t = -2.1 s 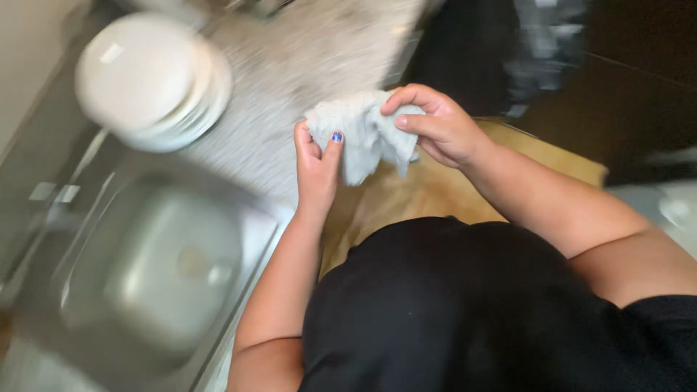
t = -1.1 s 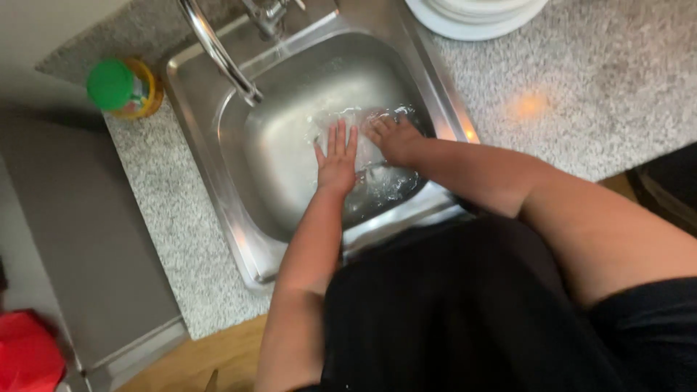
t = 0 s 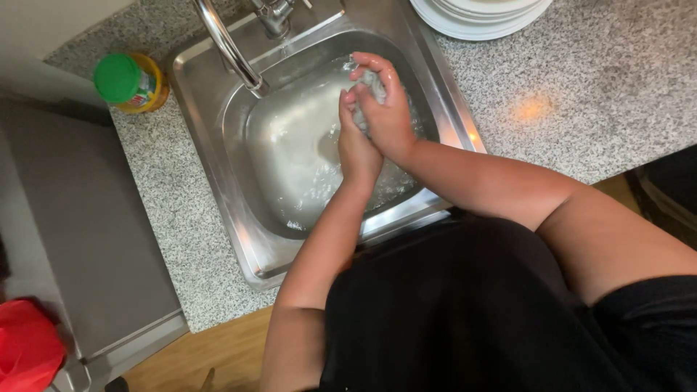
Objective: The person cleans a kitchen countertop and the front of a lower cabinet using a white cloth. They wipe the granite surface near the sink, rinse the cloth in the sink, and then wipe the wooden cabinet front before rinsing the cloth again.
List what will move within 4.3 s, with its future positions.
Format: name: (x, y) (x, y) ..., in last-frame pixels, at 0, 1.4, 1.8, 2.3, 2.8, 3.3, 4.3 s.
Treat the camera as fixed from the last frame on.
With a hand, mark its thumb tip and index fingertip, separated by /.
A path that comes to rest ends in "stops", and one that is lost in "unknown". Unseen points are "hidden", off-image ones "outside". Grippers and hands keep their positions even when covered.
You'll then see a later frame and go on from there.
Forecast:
white cloth: (367, 100) hidden hidden (368, 86) (370, 77) (348, 94) (368, 136)
left hand: (382, 120)/(354, 91) (358, 138)/(380, 113) (363, 136)/(365, 135) (384, 133)/(380, 102) (359, 88)/(355, 80) (379, 117)/(372, 112) (356, 138)/(355, 115)
right hand: (358, 88)/(359, 60) (365, 165)/(373, 163) (376, 139)/(382, 138) (363, 78)/(355, 97) (350, 76)/(343, 73) (322, 101)/(329, 102) (378, 128)/(376, 112)

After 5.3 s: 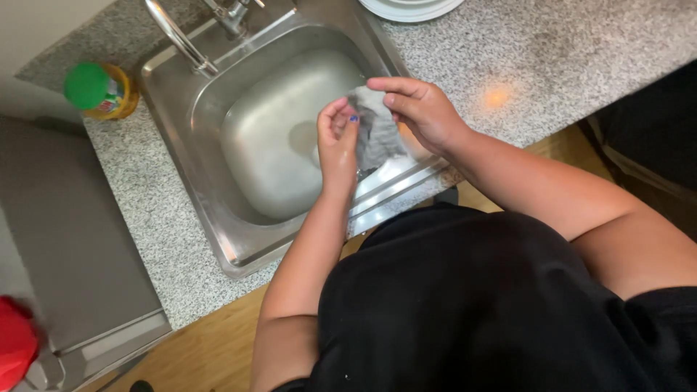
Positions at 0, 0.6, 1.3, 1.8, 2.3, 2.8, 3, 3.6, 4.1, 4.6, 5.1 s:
white cloth: (375, 128) (367, 121) (367, 103) (351, 122) (354, 98) (395, 70) (413, 82) (413, 116) (470, 108) (472, 61) (423, 111)
left hand: (355, 119)/(344, 100) (343, 110)/(337, 98) (326, 101)/(325, 65) (323, 94)/(320, 59) (332, 100)/(323, 68) (349, 80)/(356, 56) (382, 115)/(386, 101) (441, 145)/(425, 105) (490, 138)/(479, 97) (493, 85)/(469, 43) (440, 141)/(414, 108)
right hand: (386, 102)/(371, 89) (414, 90)/(403, 97) (407, 82)/(403, 80) (371, 143)/(367, 118) (361, 134)/(368, 85) (442, 58)/(432, 48) (470, 91)/(455, 80) (415, 140)/(413, 96) (468, 134)/(469, 88) (473, 57)/(472, 18) (422, 137)/(411, 102)

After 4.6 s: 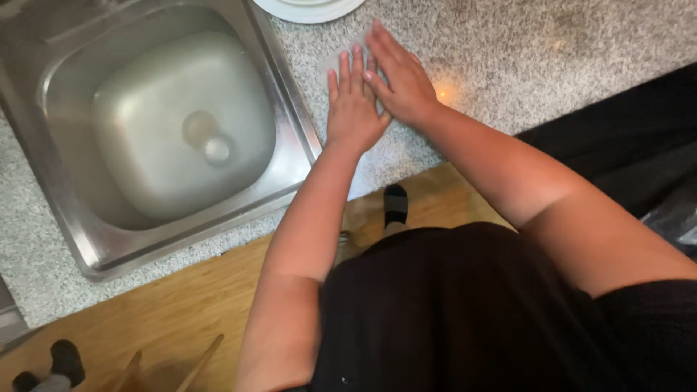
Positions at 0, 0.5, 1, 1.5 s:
white cloth: (368, 76) (310, 126) (275, 176) (208, 206)
left hand: (390, 104)/(368, 54) (331, 157)/(304, 119) (283, 204)/(271, 169) (235, 234)/(200, 196)
right hand: (366, 74)/(368, 29) (303, 156)/(293, 117) (261, 205)/(254, 168) (208, 212)/(206, 164)

